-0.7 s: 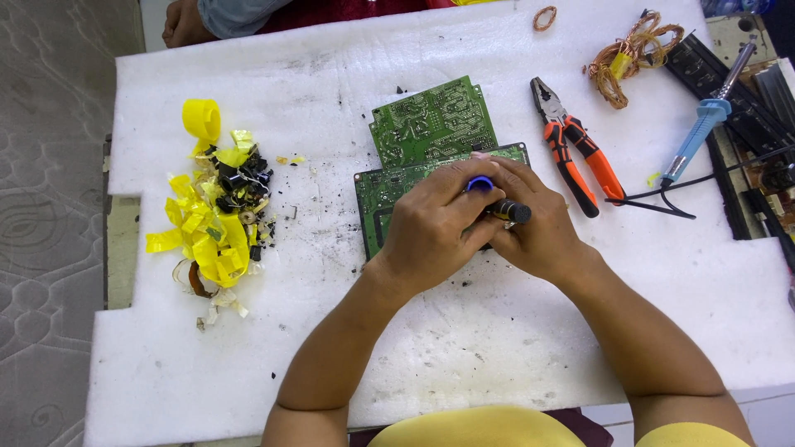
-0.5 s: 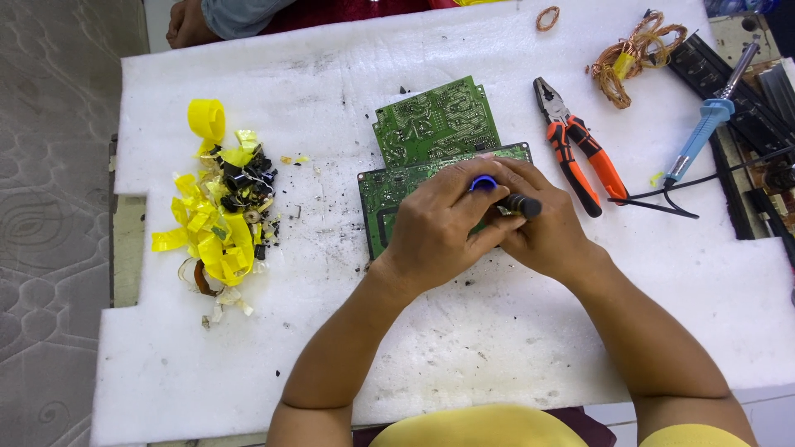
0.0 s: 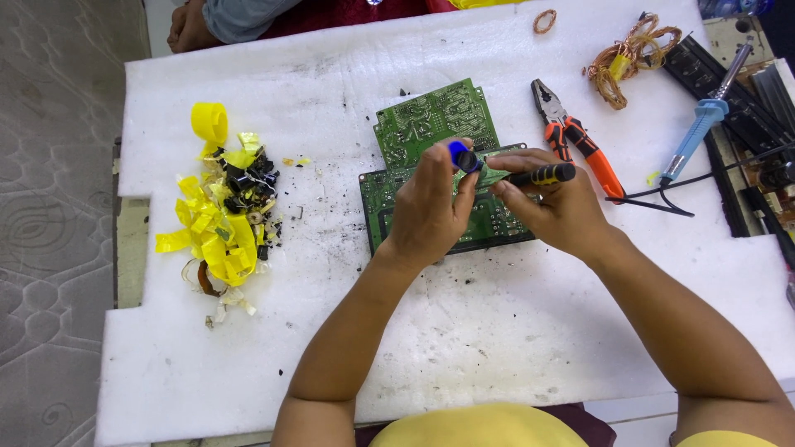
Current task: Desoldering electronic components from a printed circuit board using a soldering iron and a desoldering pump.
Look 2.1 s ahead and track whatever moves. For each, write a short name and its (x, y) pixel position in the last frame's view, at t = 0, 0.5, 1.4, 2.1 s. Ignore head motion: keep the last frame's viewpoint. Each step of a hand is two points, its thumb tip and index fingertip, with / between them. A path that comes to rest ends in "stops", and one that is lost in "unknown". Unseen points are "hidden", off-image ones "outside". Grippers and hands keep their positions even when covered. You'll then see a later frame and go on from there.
blue and silver desoldering pump: (465, 159) (436, 141) (366, 187) (365, 192)
black and yellow screwdriver: (528, 179) (538, 208) (506, 227) (510, 216)
left hand: (474, 174)/(462, 135) (448, 154)/(445, 129) (375, 185)/(357, 161) (382, 191)/(365, 163)
right hand: (501, 185)/(491, 166) (519, 204)/(512, 191) (503, 238)/(500, 216) (512, 231)/(510, 209)

